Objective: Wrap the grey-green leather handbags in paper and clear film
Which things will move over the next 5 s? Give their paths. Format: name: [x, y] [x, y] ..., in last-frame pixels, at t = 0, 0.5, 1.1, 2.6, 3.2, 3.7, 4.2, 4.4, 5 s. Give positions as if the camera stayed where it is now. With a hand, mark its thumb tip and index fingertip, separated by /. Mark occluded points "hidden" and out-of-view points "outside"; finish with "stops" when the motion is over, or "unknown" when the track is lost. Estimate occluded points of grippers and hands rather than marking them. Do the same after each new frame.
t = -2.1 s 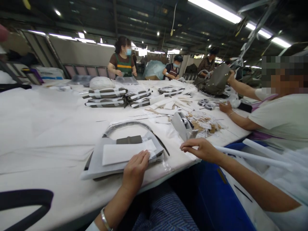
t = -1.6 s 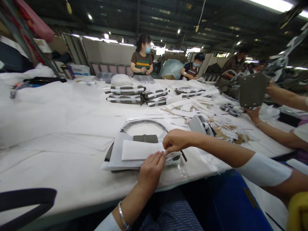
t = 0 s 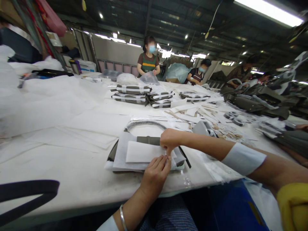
grey-green handbag wrapped in white paper: [146, 152] [146, 152] [145, 152] [153, 144] [148, 137] [150, 137] [153, 128] [159, 130] [163, 156]
small white paper strip: hidden hidden hidden hidden [193, 141] [177, 152] [163, 144] [158, 141] [145, 133]
left hand: [167, 166]/[171, 161] [167, 167]/[171, 161] [167, 167]/[173, 161] [146, 169]/[150, 153] [133, 158]/[138, 145] [134, 159]/[138, 145] [138, 149]/[140, 136] [144, 150]/[150, 137] [158, 176]/[167, 169]
right hand: [167, 155]/[167, 148] [163, 137]/[162, 133] [166, 141]/[163, 137] [172, 168]/[175, 166] [202, 156]/[198, 150] [181, 161]/[180, 157] [141, 149]/[139, 141] [147, 152]/[143, 145] [147, 135]/[149, 134]

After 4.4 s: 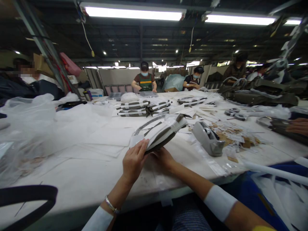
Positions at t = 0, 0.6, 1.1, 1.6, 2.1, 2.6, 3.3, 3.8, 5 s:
grey-green handbag wrapped in white paper: [157, 134] [163, 156] [162, 158] [166, 158] [169, 155] [169, 156] [171, 156] [171, 157] [167, 158]
small white paper strip: [160, 145] [148, 140] [149, 141] [149, 137] [155, 157] [156, 162] [159, 167] [157, 168] [151, 144]
left hand: [145, 151]/[148, 139] [160, 173]/[167, 165] [160, 173]/[165, 164] [158, 174]/[163, 163] [155, 173]/[158, 162] [157, 175]/[160, 164] [157, 174]/[160, 162] stops
right hand: [150, 155]/[146, 149] [149, 141]/[152, 140] [145, 135]/[148, 136] [151, 139]/[150, 139] [161, 163]/[158, 164] [165, 182]/[161, 181] [167, 192]/[161, 192] [166, 217]/[162, 205] [151, 139]/[153, 136]

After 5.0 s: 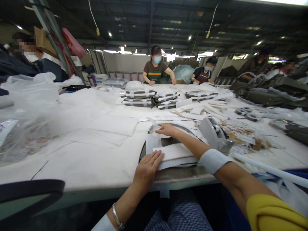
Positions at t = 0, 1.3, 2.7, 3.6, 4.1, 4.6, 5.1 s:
small white paper strip: [155, 136] [161, 156] stops
left hand: [159, 165]/[164, 154] [153, 165]/[161, 152] [159, 165]/[166, 158] [159, 165]/[163, 162] [157, 165]/[162, 160] [157, 164]/[163, 157] [157, 164]/[162, 156]
right hand: [156, 131]/[158, 128] [170, 169]/[162, 166] [169, 186]/[160, 183] [164, 154]/[162, 156] [160, 152]/[161, 152] [188, 136]/[186, 132] [218, 127]/[219, 130]

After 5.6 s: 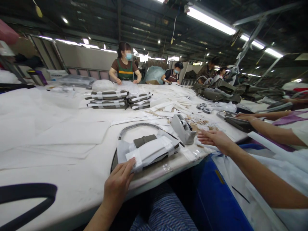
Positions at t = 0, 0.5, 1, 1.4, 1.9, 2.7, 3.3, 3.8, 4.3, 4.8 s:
grey-green handbag wrapped in white paper: [147, 150] [148, 149] [145, 150] [142, 150] [143, 150] [144, 151] [145, 151] [147, 151] [139, 144] [137, 147]
left hand: [131, 169]/[135, 159] [132, 169]/[135, 159] [130, 169]/[136, 161] [132, 168]/[135, 162] [131, 169]/[134, 162] [132, 169]/[137, 161] [131, 169]/[138, 161] [124, 169]/[127, 158] [106, 135]/[102, 131] [91, 139]/[106, 136]
right hand: [199, 130]/[198, 134] [201, 147]/[198, 145] [152, 166]/[155, 163] [138, 161]/[142, 157] [135, 160]/[136, 157] [130, 141]/[128, 137] [129, 149]/[127, 143] [157, 135]/[156, 131] [169, 131]/[171, 121] [178, 125]/[174, 122]

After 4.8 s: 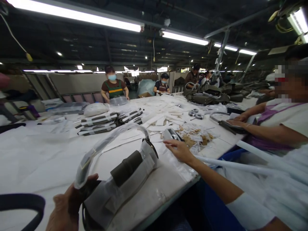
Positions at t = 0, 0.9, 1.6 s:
grey-green handbag wrapped in white paper: [123, 183] [125, 172] [123, 176]
left hand: [65, 191]/[88, 177] [65, 179]/[96, 176] [70, 179]/[97, 177]
right hand: [166, 145]/[163, 142] [153, 140]/[152, 139] [152, 136]/[154, 136]

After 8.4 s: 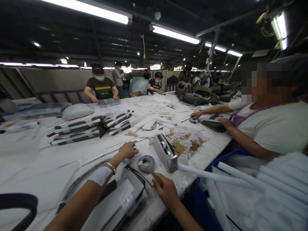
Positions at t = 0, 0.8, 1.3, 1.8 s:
grey-green handbag wrapped in white paper: [110, 203] [110, 203] [108, 205] [103, 208]
brown cardboard strip: [157, 178] [161, 180] [146, 184] [161, 178]
left hand: [139, 150]/[138, 141] [91, 160]/[91, 156] [73, 192]/[72, 192] [75, 190]/[72, 185]
right hand: [154, 179]/[151, 176] [158, 181]/[155, 179] [146, 188]/[142, 187] [156, 181]/[153, 180]

